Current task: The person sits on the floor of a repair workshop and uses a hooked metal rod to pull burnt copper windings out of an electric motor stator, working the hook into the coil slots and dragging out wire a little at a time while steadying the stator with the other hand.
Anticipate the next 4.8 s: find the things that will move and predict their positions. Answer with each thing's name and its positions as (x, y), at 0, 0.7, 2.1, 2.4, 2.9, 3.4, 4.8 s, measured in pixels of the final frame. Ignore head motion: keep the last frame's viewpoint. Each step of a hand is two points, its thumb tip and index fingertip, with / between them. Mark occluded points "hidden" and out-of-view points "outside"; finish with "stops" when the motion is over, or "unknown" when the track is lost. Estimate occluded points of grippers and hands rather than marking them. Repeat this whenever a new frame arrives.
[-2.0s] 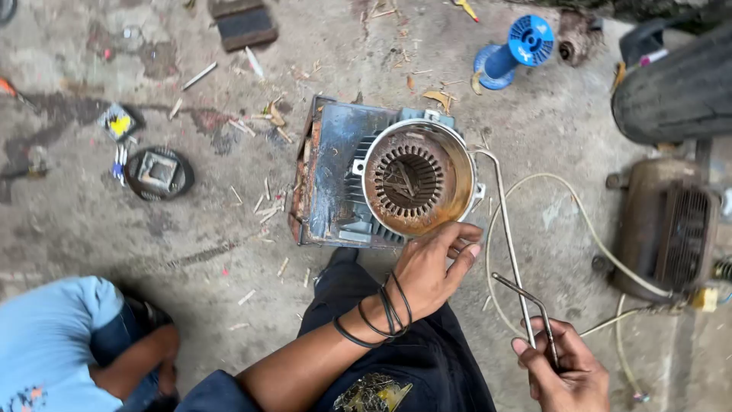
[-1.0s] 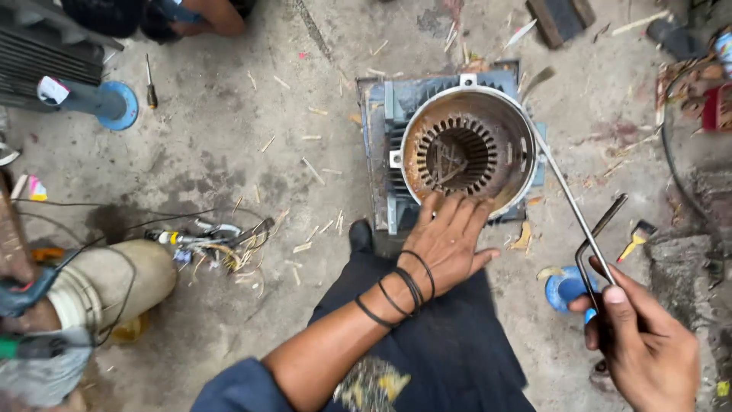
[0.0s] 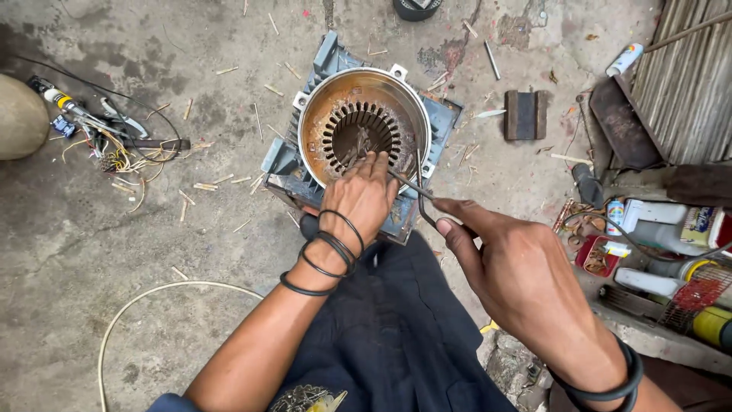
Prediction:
pair of hooked metal rods: (428, 200) (422, 126) (411, 144) (417, 158) (416, 183) (422, 208) (418, 212)
left hand: (393, 181)/(377, 154) (399, 156)/(385, 138) (404, 152)/(394, 124) (410, 155)/(401, 141) (422, 181)/(419, 156) (427, 187)/(427, 166) (424, 194)/(425, 168)
right hand: (449, 231)/(441, 208) (443, 187)/(458, 196) (456, 224)/(471, 231) (464, 221)/(476, 230) (508, 240)/(475, 233) (519, 279)/(479, 261) (501, 301)/(466, 279)

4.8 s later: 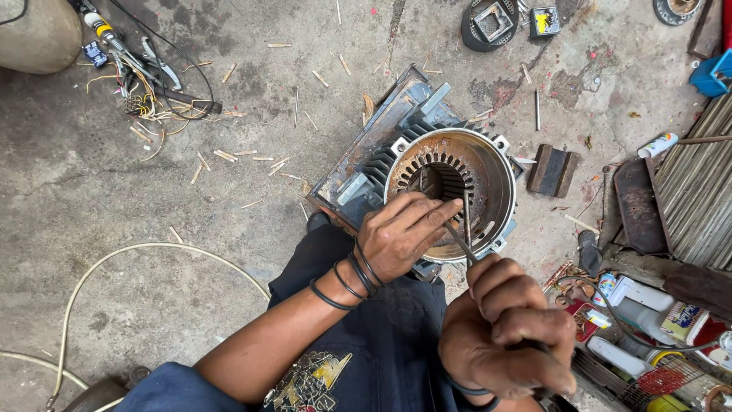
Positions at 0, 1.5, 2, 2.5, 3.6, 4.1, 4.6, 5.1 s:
pair of hooked metal rods: (469, 253) (452, 244) (429, 220) (451, 214) (464, 194) (530, 245) (511, 230) (513, 219)
left hand: (445, 225)/(458, 200) (441, 227)/(461, 209) (438, 231)/(451, 203) (438, 223)/(447, 200) (411, 216)/(406, 207) (465, 219)/(469, 201) (450, 216)/(455, 196) (452, 209)/(458, 191)
right hand: (567, 390)/(499, 340) (562, 393)/(508, 338) (533, 321)/(507, 301) (457, 273)/(491, 300) (435, 268)/(455, 271) (589, 329)/(598, 343) (694, 360)/(576, 311) (696, 350)/(580, 304)

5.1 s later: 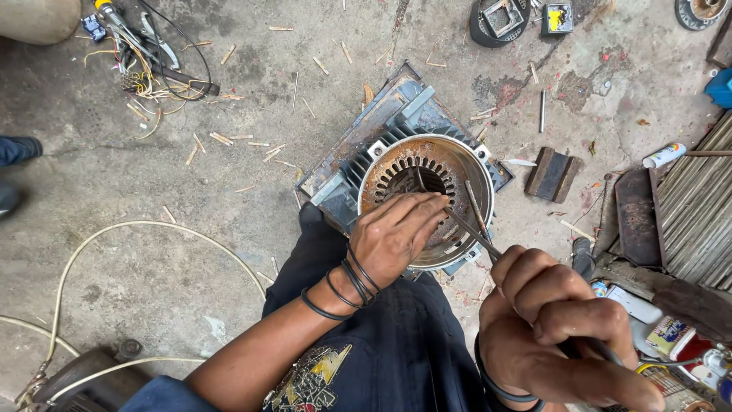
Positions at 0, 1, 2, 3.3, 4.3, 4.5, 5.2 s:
pair of hooked metal rods: (488, 245) (473, 209) (466, 189) (451, 176) (427, 160) (422, 168) (414, 171)
left hand: (438, 216)/(445, 198) (449, 213)/(449, 194) (434, 211)/(437, 177) (415, 183)/(406, 158) (415, 182)/(405, 163) (419, 183)/(406, 163) (420, 174)/(408, 156)
right hand: (646, 408)/(546, 336) (592, 219)/(525, 230) (564, 214)/(512, 221) (480, 269)/(501, 274) (455, 246)/(459, 250) (445, 244)/(466, 256) (530, 205)/(507, 205)

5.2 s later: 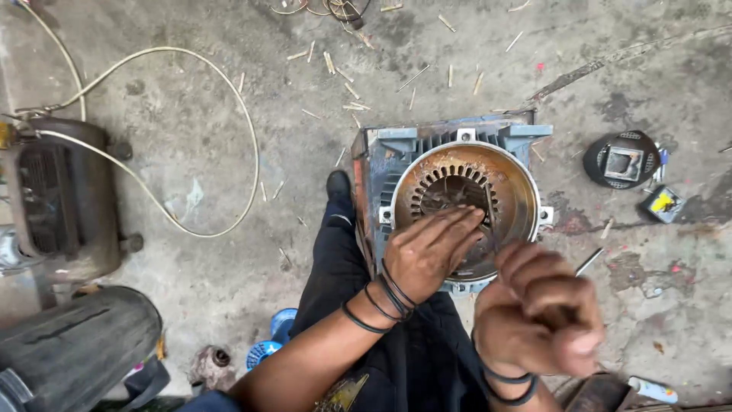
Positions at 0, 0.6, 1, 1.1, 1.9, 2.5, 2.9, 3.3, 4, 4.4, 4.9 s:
pair of hooked metal rods: (492, 235) (481, 260) (521, 283) (526, 287) (537, 256) (621, 156) (600, 124) (591, 114) (579, 115) (544, 134) (512, 161)
left hand: (475, 229)/(479, 208) (480, 231)/(473, 209) (477, 243)/(486, 223) (479, 244)/(485, 218) (483, 232)/(487, 199) (474, 223)/(481, 193) (481, 221)/(482, 185) (486, 217)/(483, 179) (486, 213)/(481, 178) (488, 212)/(474, 185) (487, 212)/(470, 184)
right hand: (580, 350)/(550, 327) (640, 394)/(547, 348) (532, 348)/(594, 388) (537, 353)/(595, 398) (662, 374)/(634, 379) outside outside outside outside (669, 141)/(710, 165) outside/(664, 219)

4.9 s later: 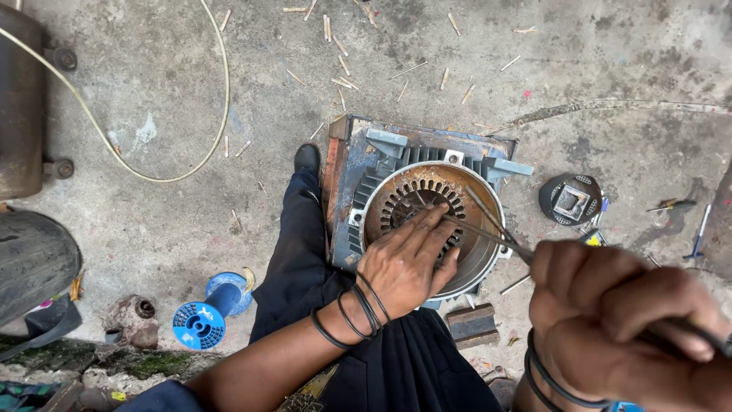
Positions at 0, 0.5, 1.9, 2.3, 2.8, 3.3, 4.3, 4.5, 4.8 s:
pair of hooked metal rods: (511, 244) (479, 272) (453, 292) (448, 300) (420, 296) (414, 290) (371, 278) (366, 272) (380, 269)
left hand: (455, 250)/(447, 219) (450, 258)/(451, 231) (436, 279)/(437, 266) (410, 251)/(418, 224) (403, 245)/(417, 222) (404, 244)/(417, 222) (396, 242)/(415, 220) (398, 241)/(414, 219) (402, 244)/(415, 216)
right hand: outside/(619, 333) outside/(572, 361) outside/(513, 357) outside outside outside outside outside/(432, 405) outside/(442, 397)

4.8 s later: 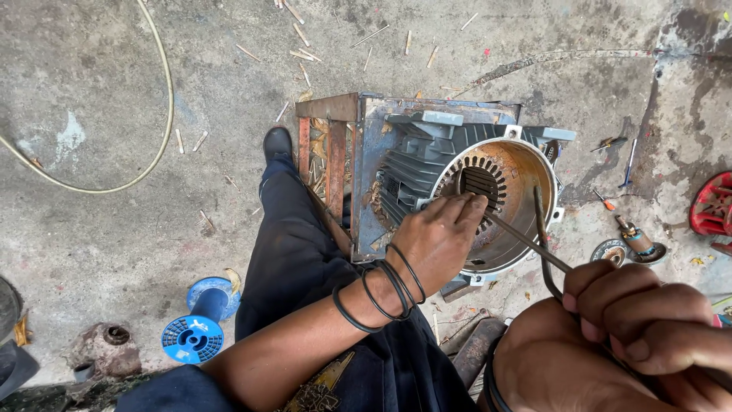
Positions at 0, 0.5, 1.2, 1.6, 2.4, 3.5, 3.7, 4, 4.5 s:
pair of hooked metal rods: (546, 254) (543, 247) (558, 262) (542, 264) (582, 273) (567, 253) (564, 254) (538, 258) (528, 228)
left hand: (469, 223)/(480, 194) (468, 216)/(478, 188) (460, 221)/(482, 200) (470, 222)/(487, 194) (503, 238)/(520, 219) (504, 224)/(519, 206) (502, 222)/(519, 202) (501, 218)/(513, 197) (488, 208)/(498, 186)
right hand: outside/(652, 356) (676, 390)/(636, 344) (719, 400)/(642, 371) (618, 357)/(602, 359) (702, 367)/(673, 370) (596, 336)/(651, 343) (616, 320)/(651, 347) (607, 273)/(600, 293) (563, 294)/(589, 302)

